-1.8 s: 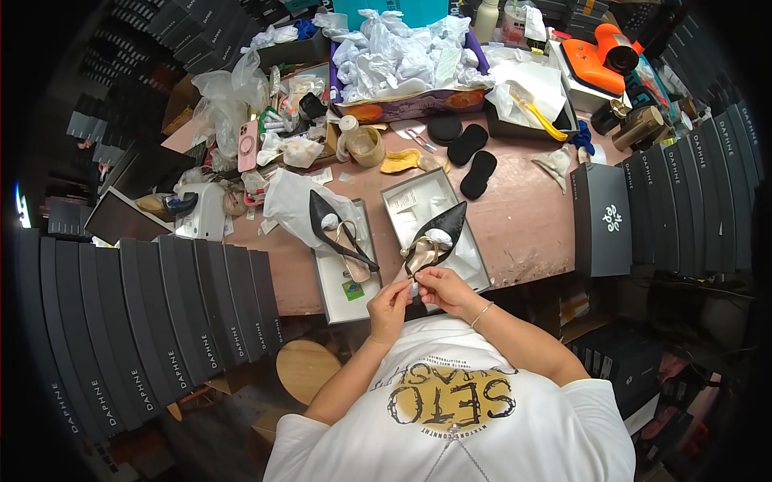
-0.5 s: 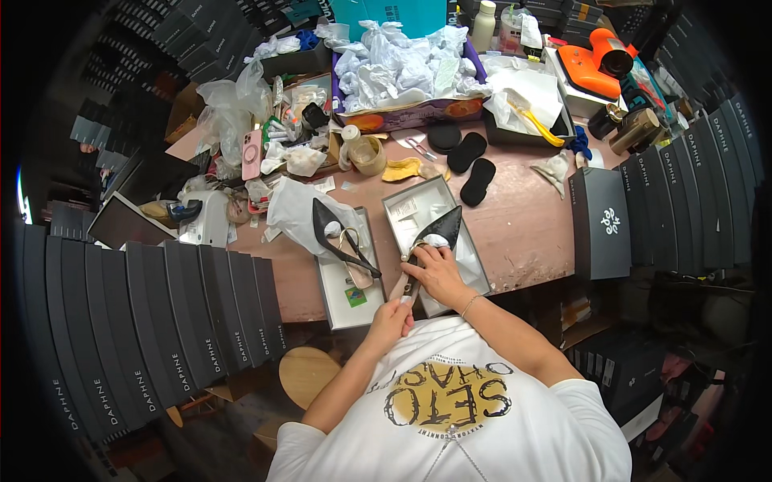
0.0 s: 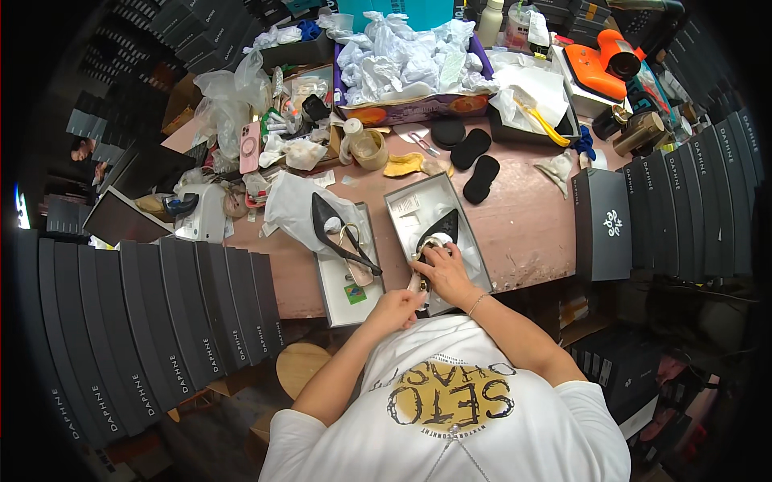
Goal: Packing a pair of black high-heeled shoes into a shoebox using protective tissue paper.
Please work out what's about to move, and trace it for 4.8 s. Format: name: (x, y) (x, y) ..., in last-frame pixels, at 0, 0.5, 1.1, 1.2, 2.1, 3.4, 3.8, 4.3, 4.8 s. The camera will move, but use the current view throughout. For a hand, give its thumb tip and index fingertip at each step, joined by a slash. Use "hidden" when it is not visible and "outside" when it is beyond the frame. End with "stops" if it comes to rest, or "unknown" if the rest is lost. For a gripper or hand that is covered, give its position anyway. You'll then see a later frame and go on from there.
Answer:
black slingback high-heeled shoe: (434, 245) (440, 238) (441, 241) (444, 243) (437, 246) (439, 260) (438, 258) (467, 256) (467, 267)
small metal thread snips: (423, 145) (423, 145) (423, 145) (423, 145) (423, 145) (414, 140) (439, 155) (463, 275) (460, 291)
left hand: (422, 292)/(420, 305) (428, 287)/(427, 296) (407, 298)/(409, 315) (410, 302)/(409, 319) (421, 282)/(409, 267) (414, 270)/(416, 268) (413, 264)/(419, 264) (433, 278)/(447, 279) (432, 286)/(445, 286)
right hand: (427, 274)/(415, 263) (428, 276)/(417, 259) (437, 271)/(424, 253) (442, 283)/(429, 259) (451, 247)/(453, 228) (422, 152)/(411, 139) (443, 156)/(442, 151) (480, 276)/(474, 267) (467, 302)/(474, 283)

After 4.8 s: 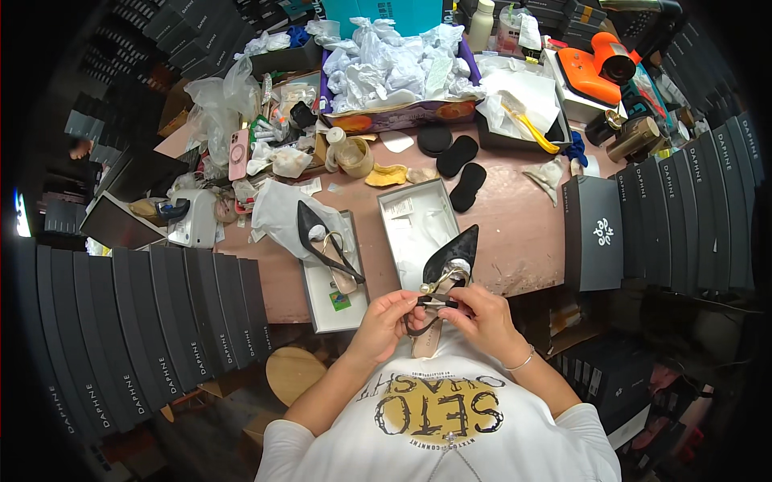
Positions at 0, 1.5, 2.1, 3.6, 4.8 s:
black slingback high-heeled shoe: (445, 278) hidden (410, 257) (416, 249) (436, 243)
black slingback high-heeled shoe: (326, 246) (326, 246) (326, 246) (354, 269) (362, 289)
small metal thread snips: (438, 302) (453, 302) (493, 201) stops
right hand: (444, 314)/(452, 295) (462, 313)/(471, 298) (470, 238)/(477, 215) (434, 282)/(438, 254) (399, 323)/(394, 319)

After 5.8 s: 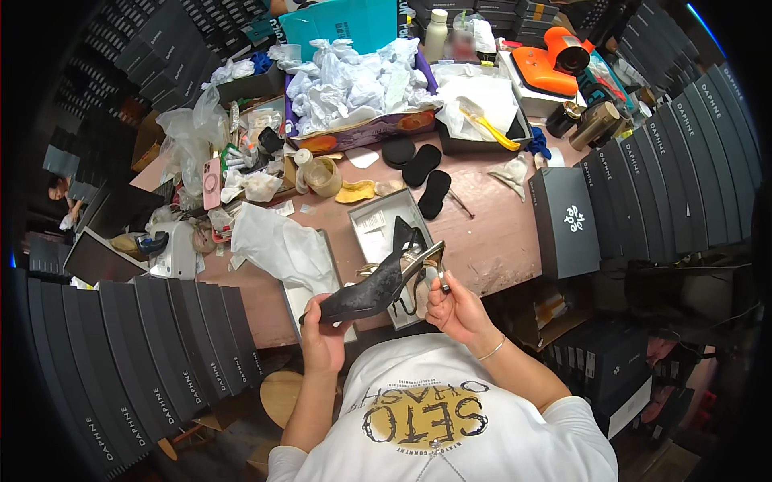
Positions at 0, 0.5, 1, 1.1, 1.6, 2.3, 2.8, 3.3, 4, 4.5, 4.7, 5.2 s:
black slingback high-heeled shoe: (376, 289) (402, 328) (416, 314) (416, 311) (413, 312) (401, 326) (403, 330) (399, 329) (387, 328) (389, 338) (385, 339) (370, 326)
off-white wiping cloth: (510, 174) (510, 174) (514, 168) (517, 168) (442, 287) (412, 279) (419, 291) (407, 294) (425, 303) (410, 264) (403, 288) (383, 293)
left hand: (297, 306)/(327, 297) (392, 306)/(414, 313) (398, 289)/(418, 307) (401, 287)/(421, 306) (400, 277)/(420, 290) (397, 287)/(416, 302) (399, 293)/(417, 307) (396, 294)/(411, 304) (392, 310)/(397, 291) (405, 324)/(411, 308) (391, 317)/(401, 308) (367, 301)/(384, 288)
right hand: (448, 274)/(437, 287) (437, 305)/(436, 319) (496, 181)/(494, 178) (498, 185)/(497, 182) (454, 292)/(450, 276) (424, 294)/(419, 279) (419, 302)/(422, 299) (416, 296)/(416, 291) (421, 270)/(416, 271) (416, 276)/(417, 271) (414, 279)/(416, 271) (395, 295)/(398, 290)

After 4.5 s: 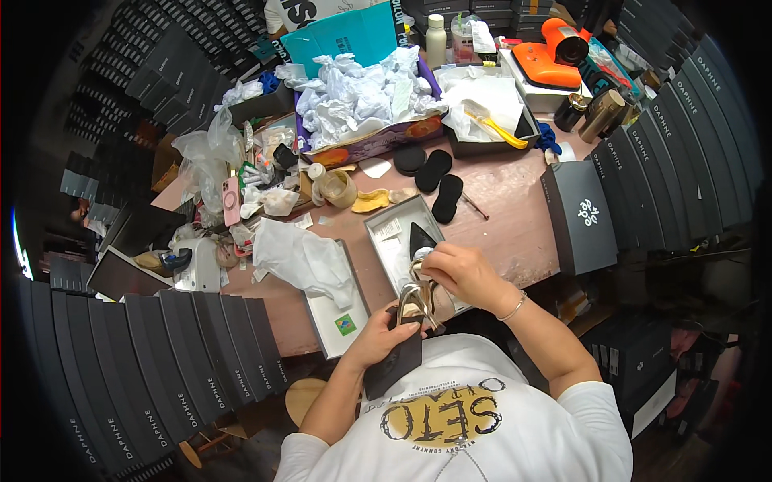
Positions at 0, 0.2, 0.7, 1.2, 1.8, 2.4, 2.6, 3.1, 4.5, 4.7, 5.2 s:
black slingback high-heeled shoe: (402, 340) (398, 341) (385, 329) (386, 319) (351, 324) (335, 330) (341, 334) (343, 314) (324, 276) (326, 273) (334, 281)
off-white wiping cloth: (421, 268) (414, 292) (392, 297) (402, 292) (420, 297) (395, 224) (365, 167) stops
small yellowish sponge: (403, 195) (403, 195) (403, 195) (403, 195) (403, 195) (403, 195) (403, 195) (391, 196) (331, 172) (318, 164) (331, 159)
left hand: (419, 327)/(425, 311) (406, 320)/(416, 311) (381, 306)/(399, 293) (370, 279)/(386, 268) (319, 292)/(351, 287) (317, 323)/(326, 309) (323, 330)/(328, 316) (331, 309)/(330, 299) (310, 271)/(314, 257) (313, 269)/(318, 255) (323, 277)/(323, 263)
right hand: (427, 280)/(428, 274) (426, 282)/(427, 274) (405, 299)/(408, 293) (414, 291)/(416, 284) (415, 262)/(410, 264) (380, 199)/(378, 198) (368, 153)/(367, 146) (392, 201)/(399, 194) (334, 178)/(336, 171) (328, 174)/(322, 164) (342, 170)/(337, 153)

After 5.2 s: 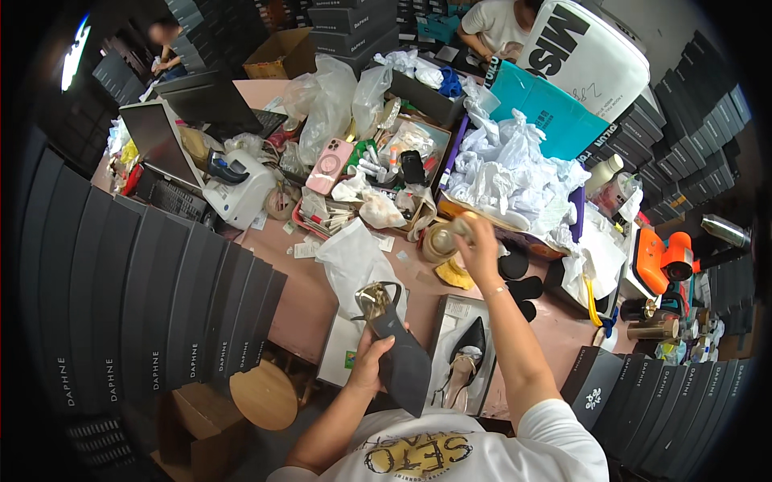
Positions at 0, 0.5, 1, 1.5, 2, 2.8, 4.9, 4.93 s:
black slingback high-heeled shoe: (396, 345) (399, 363) (400, 364) (421, 382) (416, 385) stops
small yellowish sponge: (466, 221) (503, 225) (435, 338) (432, 371) (430, 394) (431, 386) (429, 399) (426, 393)
clear bottle with white cap: (449, 235) (464, 232) (450, 236) stops
left hand: (390, 336)/(394, 316) (376, 342)/(407, 341) (377, 342)/(406, 338) (405, 359)/(430, 352) (401, 364)/(424, 357) (395, 370)/(417, 356) (400, 371)/(423, 358) (402, 371)/(424, 358)
right hand: (464, 236)/(473, 219) (489, 236)/(502, 223) (442, 341)/(444, 329) (430, 385)/(430, 376) (427, 394)/(428, 384) stops

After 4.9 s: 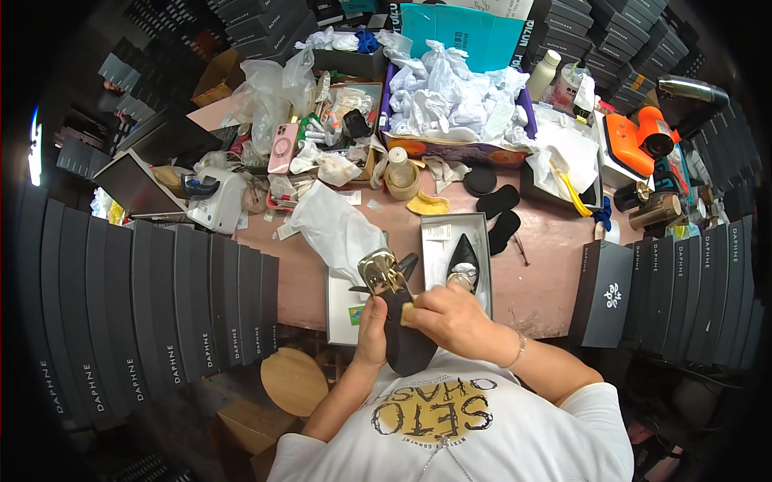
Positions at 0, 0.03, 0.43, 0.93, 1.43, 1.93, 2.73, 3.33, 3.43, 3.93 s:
small yellowish sponge: (408, 315) (403, 308) (401, 293) (408, 315) (432, 326) (416, 325) (412, 301) (411, 281) (408, 306) (411, 279)
right hand: (416, 319)/(408, 312) (414, 313)/(406, 306) (413, 313)/(406, 306) (423, 328)/(413, 321) (441, 334)/(426, 329) (431, 335)/(421, 329) (418, 308)/(411, 299) (419, 310)/(412, 301) (420, 315)/(412, 306) (415, 305)/(408, 295)

